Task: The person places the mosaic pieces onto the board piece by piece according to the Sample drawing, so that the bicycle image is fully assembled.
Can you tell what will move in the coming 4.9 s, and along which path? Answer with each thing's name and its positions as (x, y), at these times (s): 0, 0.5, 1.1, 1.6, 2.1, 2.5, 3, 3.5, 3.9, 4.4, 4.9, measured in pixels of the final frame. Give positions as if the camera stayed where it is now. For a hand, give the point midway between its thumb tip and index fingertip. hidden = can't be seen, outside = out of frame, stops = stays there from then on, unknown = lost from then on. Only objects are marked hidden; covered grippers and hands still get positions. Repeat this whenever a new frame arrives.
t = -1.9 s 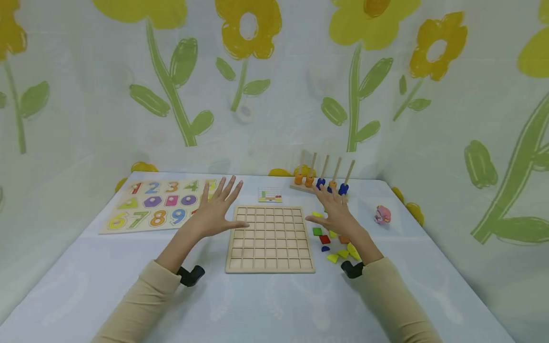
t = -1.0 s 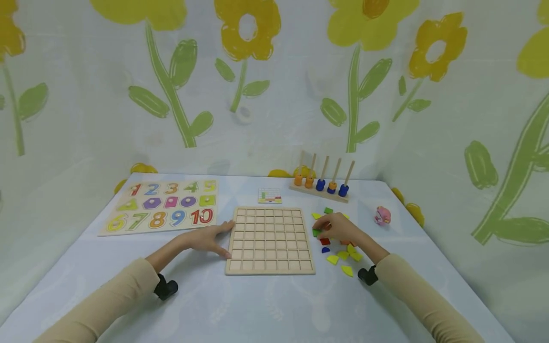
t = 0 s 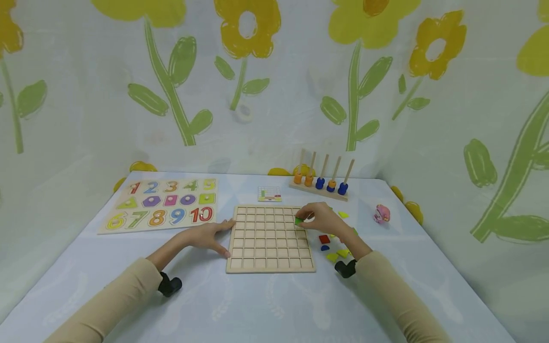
green square mosaic piece: (298, 221) (272, 219) (252, 219) (248, 225) stops
right hand: (296, 222) (269, 220) (248, 221) (245, 226) (249, 223) (269, 217) (308, 216) (339, 226) (348, 230) (346, 232) (346, 225)

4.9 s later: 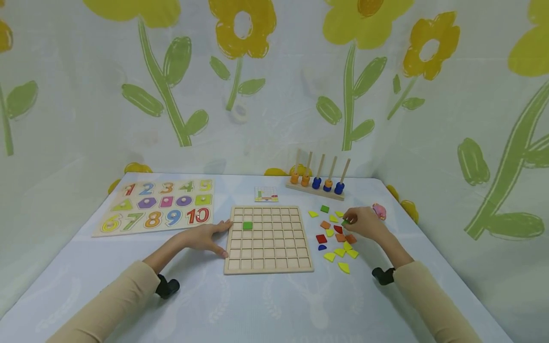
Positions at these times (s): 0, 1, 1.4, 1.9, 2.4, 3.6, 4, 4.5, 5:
green square mosaic piece: (346, 223) (284, 216) (261, 220) (246, 231) stops
right hand: (342, 224) (280, 218) (257, 221) (243, 232) (242, 236) (292, 215) (310, 216) stops

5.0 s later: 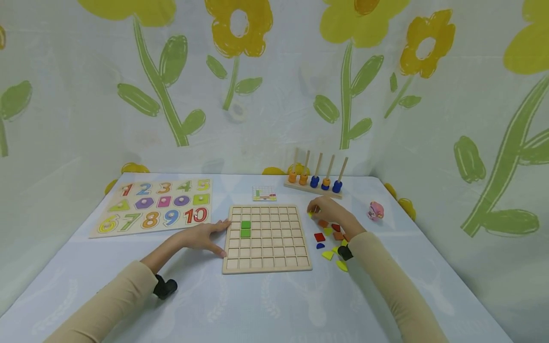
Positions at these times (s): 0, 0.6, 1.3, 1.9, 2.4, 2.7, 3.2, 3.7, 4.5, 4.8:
yellow trapezoid mosaic piece: (311, 212) (309, 210) (279, 219) (257, 223) stops
right hand: (308, 216) (306, 211) (276, 220) (254, 225) (250, 226) (251, 226) (255, 222) (278, 220) (319, 210) (322, 208)

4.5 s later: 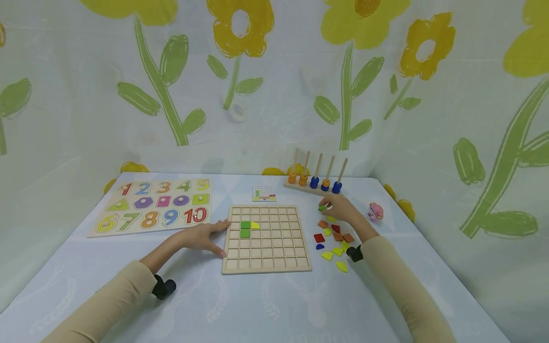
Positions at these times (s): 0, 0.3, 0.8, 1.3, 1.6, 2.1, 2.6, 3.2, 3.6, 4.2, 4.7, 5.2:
green square mosaic piece: (323, 208) (323, 208) (323, 208) (323, 209) (321, 207) (312, 214) (292, 225) (256, 236) (246, 239) stops
right hand: (319, 210) (322, 209) (321, 212) (321, 212) (320, 211) (310, 216) (288, 228) (253, 238) (243, 243) (240, 245) (242, 244) (261, 237)

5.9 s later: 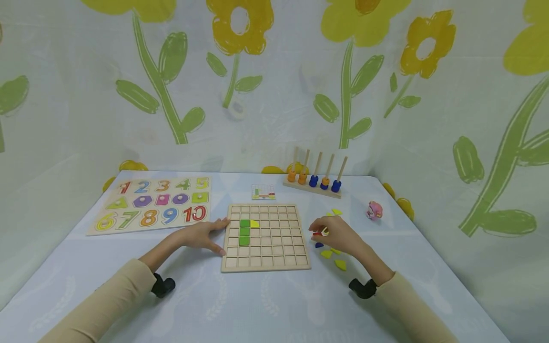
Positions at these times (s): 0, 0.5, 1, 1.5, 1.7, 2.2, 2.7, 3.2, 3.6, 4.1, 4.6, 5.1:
yellow trapezoid mosaic piece: (326, 253) (326, 253) (324, 255) (316, 251) (306, 250) (274, 248) (248, 247) (236, 251) stops
right hand: (310, 237) (323, 253) (322, 257) (315, 255) (304, 253) (272, 251) (245, 251) (233, 253) (230, 254) (230, 255) (244, 250) (281, 242)

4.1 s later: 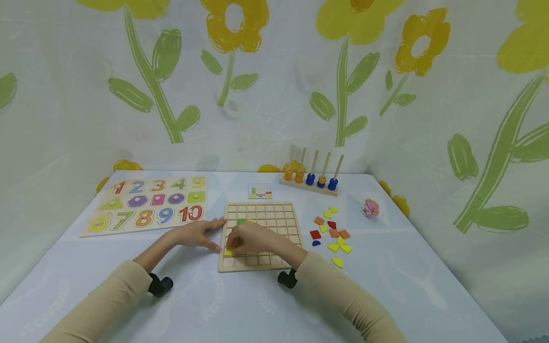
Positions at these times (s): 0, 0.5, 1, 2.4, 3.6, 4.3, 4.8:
yellow trapezoid mosaic piece: (334, 247) (334, 247) hidden (334, 248) (326, 247) (297, 246) (272, 249)
right hand: (227, 254) (241, 249) (278, 241) (331, 252) (324, 249) (294, 248) (268, 251)

